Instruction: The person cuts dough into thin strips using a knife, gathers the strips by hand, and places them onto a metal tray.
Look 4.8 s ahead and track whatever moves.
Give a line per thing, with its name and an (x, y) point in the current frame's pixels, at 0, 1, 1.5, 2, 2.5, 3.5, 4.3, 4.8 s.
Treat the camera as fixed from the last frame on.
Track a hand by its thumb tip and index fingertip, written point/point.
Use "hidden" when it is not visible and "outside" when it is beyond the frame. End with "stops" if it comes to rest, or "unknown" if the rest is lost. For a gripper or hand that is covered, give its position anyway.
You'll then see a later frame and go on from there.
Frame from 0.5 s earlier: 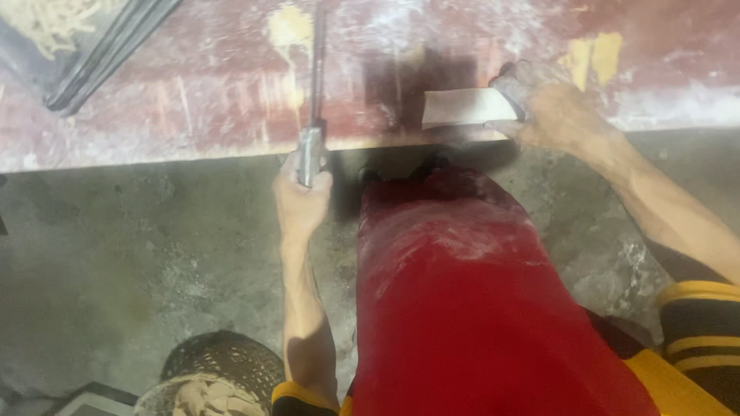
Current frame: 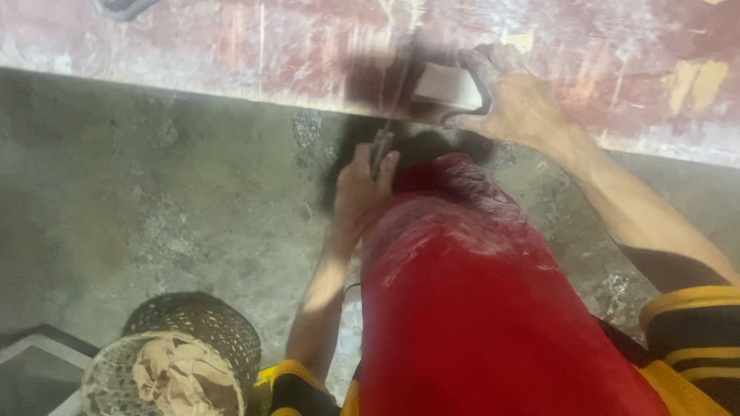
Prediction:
long metal knife: (395, 102) (419, 107) (433, 88) (435, 81) (426, 97) (424, 105) (422, 105) (412, 112)
folded pale dough slab: (458, 89) (472, 86) (471, 80) (464, 75) (462, 80) (455, 77) (457, 74) (453, 80)
left hand: (395, 157)/(383, 153) (412, 156)/(403, 164) (425, 148)/(412, 160) (433, 129)/(420, 141) (419, 163)/(412, 174) (419, 156)/(412, 171) (418, 155)/(411, 170) (409, 176)/(409, 187)
right hand: (453, 124)/(467, 59) (452, 88)/(455, 72) (452, 76)/(453, 64) (439, 72)/(449, 62) (440, 79)/(443, 70) (437, 80)/(433, 70) (442, 78)/(438, 74) (437, 81)/(441, 70)

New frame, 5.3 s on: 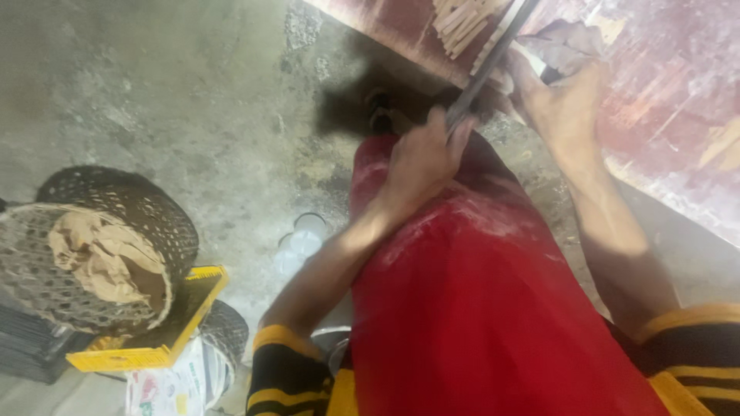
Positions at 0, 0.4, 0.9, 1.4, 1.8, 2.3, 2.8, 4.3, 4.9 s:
long metal knife: (493, 60) (489, 92) (462, 105) (489, 66) (474, 88) (501, 63) (500, 83) (487, 83) (489, 91)
folded pale dough slab: (538, 65) (540, 68) (536, 71) (533, 68) (540, 67) (542, 69) (542, 74) (543, 73) (556, 67)
left hand: (466, 129)/(446, 141) (453, 159)/(437, 169) (444, 151)/(432, 157) (465, 130)/(447, 144) (444, 158)/(432, 169) (473, 129)/(446, 137) (462, 154)/(440, 163) (456, 151)/(439, 161) (466, 144)/(446, 149)
right hand: (515, 62)/(516, 64) (524, 64)/(519, 53) (516, 65)/(520, 54) (515, 66)/(511, 65) (523, 65)/(529, 54) (520, 63)/(522, 60) (524, 66)/(522, 57) (529, 64)/(524, 70) (531, 62)/(538, 63)

